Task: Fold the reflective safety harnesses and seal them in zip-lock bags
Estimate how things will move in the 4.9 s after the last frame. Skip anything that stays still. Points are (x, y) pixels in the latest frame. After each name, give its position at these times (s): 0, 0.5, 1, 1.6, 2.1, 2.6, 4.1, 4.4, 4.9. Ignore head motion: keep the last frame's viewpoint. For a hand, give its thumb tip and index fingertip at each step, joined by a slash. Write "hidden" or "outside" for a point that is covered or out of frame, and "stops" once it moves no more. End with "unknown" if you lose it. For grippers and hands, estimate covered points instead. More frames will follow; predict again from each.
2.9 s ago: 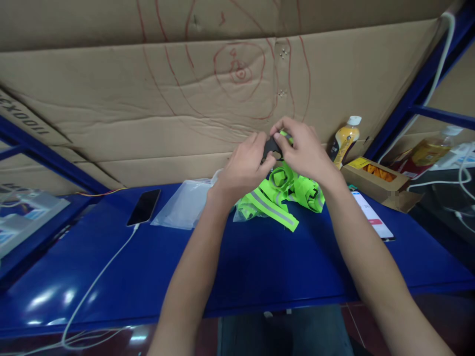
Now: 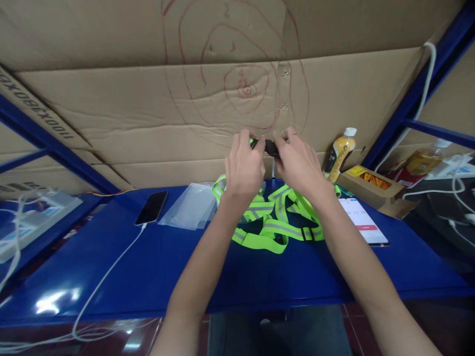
neon green reflective safety harness: (272, 214) (273, 214) (268, 209) (272, 208) (273, 211) (275, 207) (267, 205) (268, 203) (258, 197)
left hand: (257, 152)/(267, 143) (258, 157)/(270, 144) (270, 153)/(267, 151) (279, 171)/(283, 154) (290, 177)/(292, 158) (275, 164)/(261, 169) (272, 167)/(271, 166) (264, 150)/(268, 167) (267, 165)/(257, 161)
right hand: (279, 152)/(271, 139) (284, 158)/(277, 149) (274, 155)/(270, 133) (280, 167)/(277, 167) (279, 176)/(271, 171) (294, 149)/(290, 147) (275, 180)/(281, 181) (280, 167)/(279, 170) (268, 175)/(259, 151)

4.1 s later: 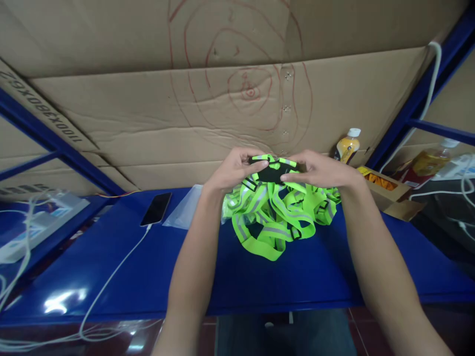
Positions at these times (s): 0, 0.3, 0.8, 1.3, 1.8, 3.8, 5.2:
neon green reflective safety harness: (270, 206) (271, 204) (261, 198) (266, 191) (264, 189) (274, 192) (279, 174)
left hand: (276, 168)/(273, 167) (268, 150)/(271, 168) (270, 166)/(260, 162) (266, 152)/(258, 164) (273, 170)/(263, 166) unknown
right hand: (278, 181)/(284, 181) (283, 168)/(282, 171) (271, 175)/(262, 152) (277, 157)/(258, 149) (267, 173)/(273, 169) (273, 167)/(269, 164) (280, 176)/(290, 172)

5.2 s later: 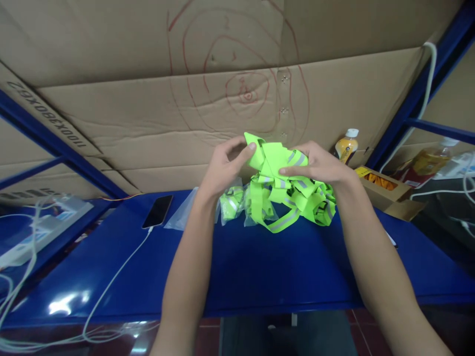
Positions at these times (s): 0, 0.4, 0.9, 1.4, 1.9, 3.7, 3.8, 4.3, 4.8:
neon green reflective safety harness: (276, 176) (271, 179) (258, 199) (262, 164) (257, 181) (271, 149) (267, 148) (255, 151) (258, 153)
left hand: (262, 146)/(262, 152) (260, 168)/(257, 159) (271, 174)/(263, 168) (247, 136)/(261, 152) (259, 143)/(256, 156) (273, 155)/(266, 148) (264, 138)/(262, 142) (252, 140)/(246, 136) (260, 143)/(251, 142)
right hand: (277, 178)/(288, 174) (272, 185)/(281, 183) (265, 207)/(272, 202) (268, 157)/(275, 156) (276, 165)/(262, 158) (276, 159)/(274, 154) (278, 157)/(268, 146) (256, 162)/(260, 133) (272, 139)/(268, 140)

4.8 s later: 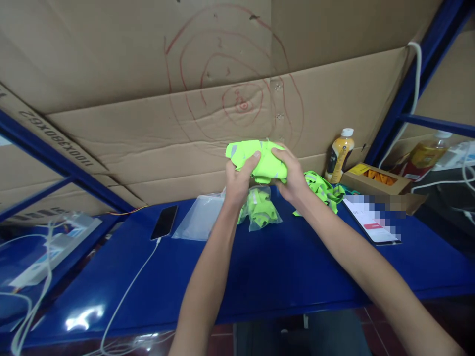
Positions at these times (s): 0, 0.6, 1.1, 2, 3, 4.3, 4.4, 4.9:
neon green reflective safety harness: (258, 160) (286, 183) (267, 216) (275, 212) (260, 225) (259, 215) (261, 216) (265, 215)
left hand: (259, 151)/(251, 150) (264, 183)/(266, 181) unknown
right hand: (270, 147)/(267, 147) (281, 194)/(279, 179) (267, 225)/(262, 206) (280, 198)/(282, 212) (266, 208)/(263, 209) (265, 209)/(267, 207) (267, 209)/(263, 203) (263, 225)/(262, 198)

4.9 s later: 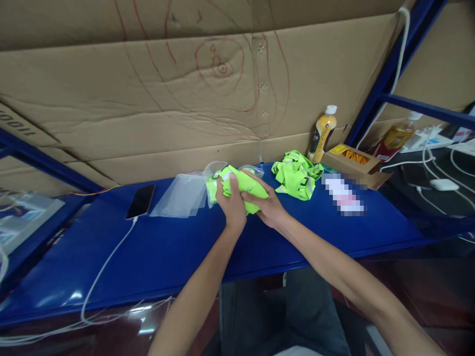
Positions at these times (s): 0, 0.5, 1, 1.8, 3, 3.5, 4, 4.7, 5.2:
neon green reflective safety harness: (245, 190) (249, 186) (275, 170) (274, 172) (261, 192) (271, 190) (274, 190) (272, 192) (266, 197)
clear zip-lock bag: (183, 196) (183, 196) (183, 196) (192, 196) (220, 187) (231, 192) (233, 191) (232, 191) (230, 195)
left hand: (232, 174)/(236, 177) (220, 173)/(237, 173) (228, 179)/(214, 175) (203, 193)/(186, 180) (221, 174)/(230, 169) (256, 209)/(251, 168) (256, 207)/(255, 170) (256, 209)/(256, 173) (260, 207)/(256, 183)
right hand: (241, 198)/(242, 174) (249, 186)/(251, 167) (273, 170)/(277, 152) (271, 172)/(274, 155) (260, 200)/(251, 180) (266, 192)/(260, 173) (266, 190)/(263, 176) (266, 192)/(262, 179) (256, 198)/(260, 192)

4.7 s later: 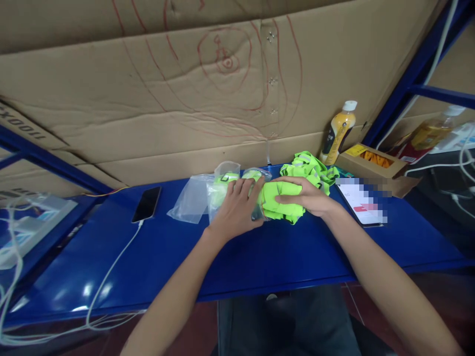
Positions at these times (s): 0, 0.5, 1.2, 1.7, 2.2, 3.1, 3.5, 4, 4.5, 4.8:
neon green reflective safety harness: (281, 200) (274, 205) (261, 200) (260, 197) (251, 196) (248, 199) (245, 202) (249, 202) (251, 207) (255, 217)
clear zip-lock bag: (236, 203) (236, 206) (227, 204) (231, 203) (231, 204) (242, 202) (247, 204) (251, 205) (247, 207) (251, 218)
left hand: (263, 216)/(264, 178) (268, 214)/(263, 188) (261, 206)/(255, 184) (264, 210)/(261, 179) (258, 206)/(250, 176) (257, 207)/(268, 183) (254, 222)/(260, 179) (255, 206)/(253, 196) (258, 193)/(253, 182) (254, 185)/(258, 189)
right hand: (274, 200)/(270, 184) (264, 207)/(267, 198) (262, 209)/(265, 199) (259, 197)/(270, 194) (255, 212)/(259, 192) (262, 214)/(259, 212) (253, 219)/(259, 211) (250, 215)/(257, 210) (262, 190)/(262, 189) (256, 193)/(266, 202)

